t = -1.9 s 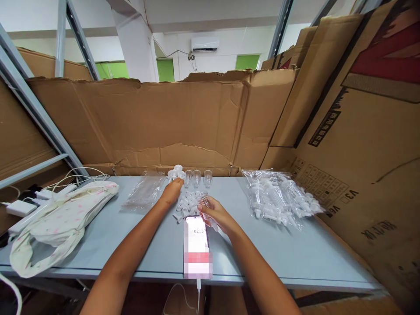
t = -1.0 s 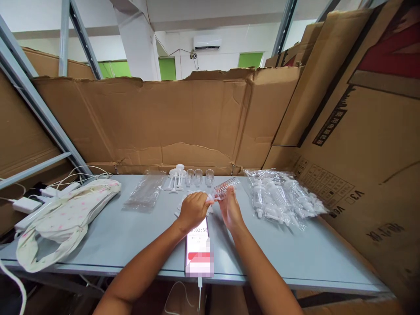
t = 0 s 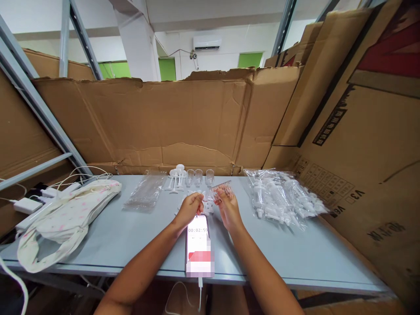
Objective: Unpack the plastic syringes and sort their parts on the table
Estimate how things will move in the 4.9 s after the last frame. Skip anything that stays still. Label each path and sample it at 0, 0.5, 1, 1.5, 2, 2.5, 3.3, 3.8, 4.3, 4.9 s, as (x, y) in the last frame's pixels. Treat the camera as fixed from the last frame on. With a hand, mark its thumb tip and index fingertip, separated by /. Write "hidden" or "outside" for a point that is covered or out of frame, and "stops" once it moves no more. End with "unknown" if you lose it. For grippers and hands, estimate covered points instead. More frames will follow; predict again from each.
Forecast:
clear syringe barrel: (222, 190) (224, 189) (223, 190) (215, 192) (215, 172) (216, 173) (220, 176) (220, 176) hidden hidden
small white nozzle tip: (202, 202) (187, 198) hidden hidden hidden hidden hidden hidden hidden hidden
clear plastic bag: (273, 196) (273, 196) (273, 196) (273, 196) (273, 196) (273, 196) (273, 196) (279, 194) (216, 187) (211, 180)
bunch of white nozzle tips: hidden hidden hidden hidden hidden hidden hidden (286, 214) (239, 203) (232, 193)
left hand: (204, 194)/(203, 204) (192, 197)/(191, 196) (183, 193)/(187, 194) (211, 207)/(215, 190) (218, 182)/(215, 169) (223, 185)/(220, 176) (224, 187)/(225, 180) (204, 196)/(208, 192) (192, 189)/(187, 173) (194, 192)/(190, 176)
right hand: (220, 189)/(220, 192) (224, 188)/(222, 188) (222, 189)/(221, 190) (218, 189)/(217, 189) (225, 186)/(224, 183) (237, 183)/(236, 181) unknown

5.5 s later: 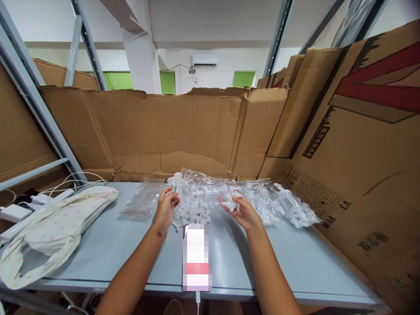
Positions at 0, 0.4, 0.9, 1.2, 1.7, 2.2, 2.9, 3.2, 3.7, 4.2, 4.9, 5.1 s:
clear plastic bag: (207, 189) (206, 192) (208, 195) (209, 197) (211, 200) (211, 198) (219, 179) (218, 179) (217, 181) (215, 188) (214, 180) (218, 179)
clear syringe with white plunger: (207, 191) (208, 193) (207, 196) (208, 199) (204, 203) (198, 203) (163, 209) (163, 215) (165, 210) (163, 213) (159, 217) (158, 218)
bunch of white nozzle tips: (230, 203) (231, 203) (230, 204) (230, 204) (230, 205) (229, 205) (241, 199) (240, 199) (237, 199) (231, 199) (224, 188) (216, 193)
left hand: (177, 194)/(173, 189) (176, 193)/(174, 186) (178, 198)/(180, 196) (184, 201)/(185, 200) (185, 209)/(192, 201) (189, 209)/(194, 198) (157, 216)/(156, 206) (155, 223)/(155, 213) (170, 210)/(172, 201) (182, 184)/(188, 184) (183, 188)/(189, 187) (187, 190)/(193, 189)
right hand: (232, 197)/(235, 192) (234, 197)/(237, 192) (232, 198)/(233, 190) (231, 199)/(231, 189) (232, 201)/(230, 189) (231, 200)/(229, 188) (245, 194)/(247, 187) (244, 194)/(246, 187) (241, 194)/(243, 186) (235, 197)/(235, 185) (233, 197)/(228, 190) (221, 200)/(220, 188)

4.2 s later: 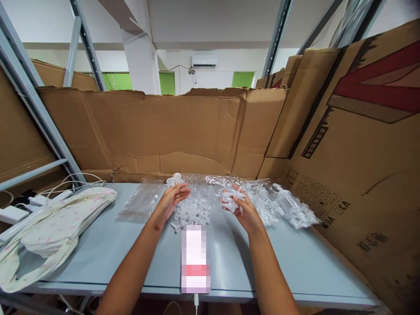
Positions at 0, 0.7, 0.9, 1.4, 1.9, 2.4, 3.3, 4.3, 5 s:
clear plastic bag: (213, 189) (213, 181) (217, 180) (217, 186) (218, 187) (224, 185) (226, 179) (220, 180) (217, 179)
bunch of white nozzle tips: (230, 200) (223, 189) (215, 194) (204, 207) (196, 211) (197, 213) hidden hidden hidden
left hand: (181, 185)/(186, 185) (182, 189)/(187, 188) (186, 191)/(192, 190) (201, 217)/(206, 199) (196, 214)/(199, 207) (189, 212)/(194, 207) (194, 197)/(195, 191) (192, 199)/(187, 199) (191, 198)/(186, 200)
right hand: (234, 198)/(234, 186) (232, 198)/(227, 191) (220, 201)/(218, 189) (216, 200)/(219, 189) (220, 198)/(221, 189) (223, 197)/(226, 188) (231, 194)/(234, 183) (227, 195)/(232, 185) (221, 197)/(222, 186)

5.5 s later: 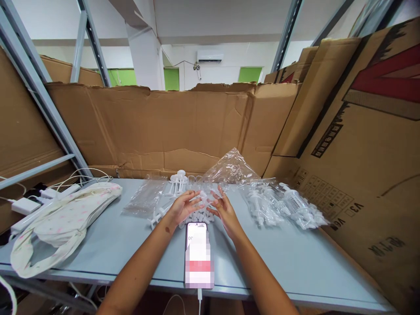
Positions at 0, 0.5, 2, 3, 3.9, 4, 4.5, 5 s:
clear plastic bag: (228, 172) (237, 170) (211, 242) (206, 199) (221, 178) (215, 178) (223, 174) (210, 179)
left hand: (196, 197)/(194, 197) (196, 204)/(203, 203) (198, 193)/(196, 199) (192, 189)/(191, 192) (198, 194)/(196, 198) (196, 192)/(194, 195) (197, 199)/(197, 192) (201, 196)/(202, 195)
right hand: (216, 199)/(220, 186) (230, 194)/(231, 184) (221, 197)/(221, 203) (225, 196)/(224, 199) (232, 193)/(227, 193) (225, 196)/(221, 196) (227, 194)/(225, 197) (222, 198)/(230, 183)

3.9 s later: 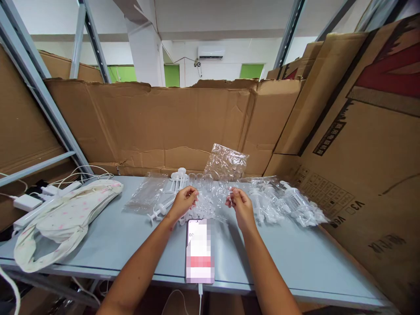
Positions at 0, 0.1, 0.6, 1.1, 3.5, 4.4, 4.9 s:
clear plastic bag: (222, 175) (216, 175) (224, 172) (212, 177) (213, 177) (185, 164) (150, 184)
left hand: (199, 192)/(197, 195) (197, 190)/(195, 193) (198, 197)/(198, 189) (202, 193)/(203, 192) (199, 192)/(199, 178) (176, 178)/(166, 165) (139, 181)/(137, 176)
right hand: (233, 190)/(228, 191) (226, 193)/(222, 194) (228, 192)/(226, 194) (223, 196)/(231, 180) unknown

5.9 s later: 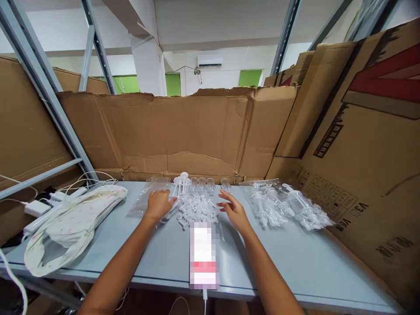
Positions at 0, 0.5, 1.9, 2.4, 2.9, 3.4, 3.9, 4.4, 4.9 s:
clear syringe with white plunger: (169, 213) (171, 211) (227, 199) (226, 201) (225, 200) (224, 202) stops
left hand: (173, 197)/(168, 194) (187, 201)/(186, 191) (212, 214)/(207, 211) (206, 205)/(203, 218) (211, 217)/(206, 215) (210, 211)/(212, 226) (209, 210)/(208, 224) (211, 214)/(209, 218) (212, 214)/(206, 208)
right hand: (223, 202)/(220, 191) (224, 198)/(220, 191) (225, 200)/(220, 206) (218, 208)/(217, 205) (214, 204)/(215, 211) (219, 210)/(216, 211) (216, 209)/(216, 212) (217, 204)/(217, 211) (216, 205)/(217, 211)

